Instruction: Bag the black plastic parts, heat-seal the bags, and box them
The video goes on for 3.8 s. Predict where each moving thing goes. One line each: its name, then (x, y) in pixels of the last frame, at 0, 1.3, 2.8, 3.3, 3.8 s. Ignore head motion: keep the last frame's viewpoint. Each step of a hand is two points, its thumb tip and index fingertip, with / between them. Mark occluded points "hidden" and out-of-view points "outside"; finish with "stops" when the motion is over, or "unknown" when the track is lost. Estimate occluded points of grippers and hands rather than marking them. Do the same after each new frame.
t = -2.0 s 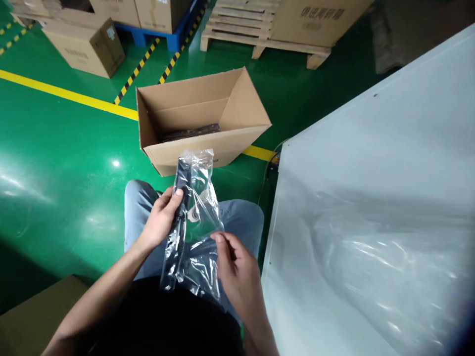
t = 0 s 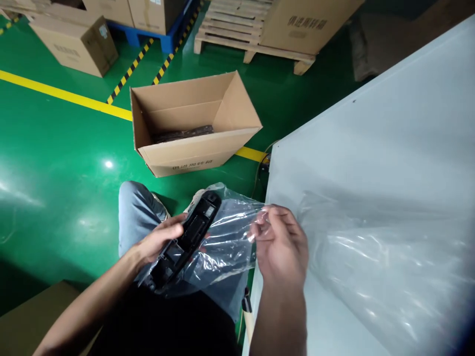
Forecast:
long black plastic part: (187, 240) (181, 212) (188, 98) (184, 138) (174, 150)
clear plastic bag: (212, 240) (194, 200) (199, 90) (189, 136) (181, 149)
left hand: (186, 224)/(199, 222) (182, 226)/(182, 211) (195, 95)/(186, 90) (189, 136)/(185, 136) (175, 148)/(172, 149)
right hand: (268, 201)/(265, 212) (270, 181)/(259, 168) (210, 194)/(205, 198) (195, 205)/(194, 201) (186, 201)/(187, 199)

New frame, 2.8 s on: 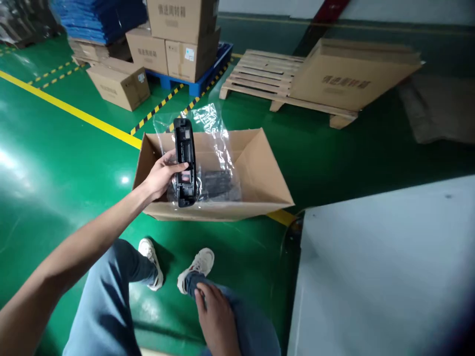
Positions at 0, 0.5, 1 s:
long black plastic part: (185, 163) (188, 183) (177, 190)
clear plastic bag: (199, 156) (195, 182) (185, 191)
left hand: (192, 165)/(186, 152) (195, 182)/(190, 181) (178, 189)/(175, 189)
right hand: (200, 285)/(194, 285) (184, 276)/(184, 269) (178, 260)/(180, 257)

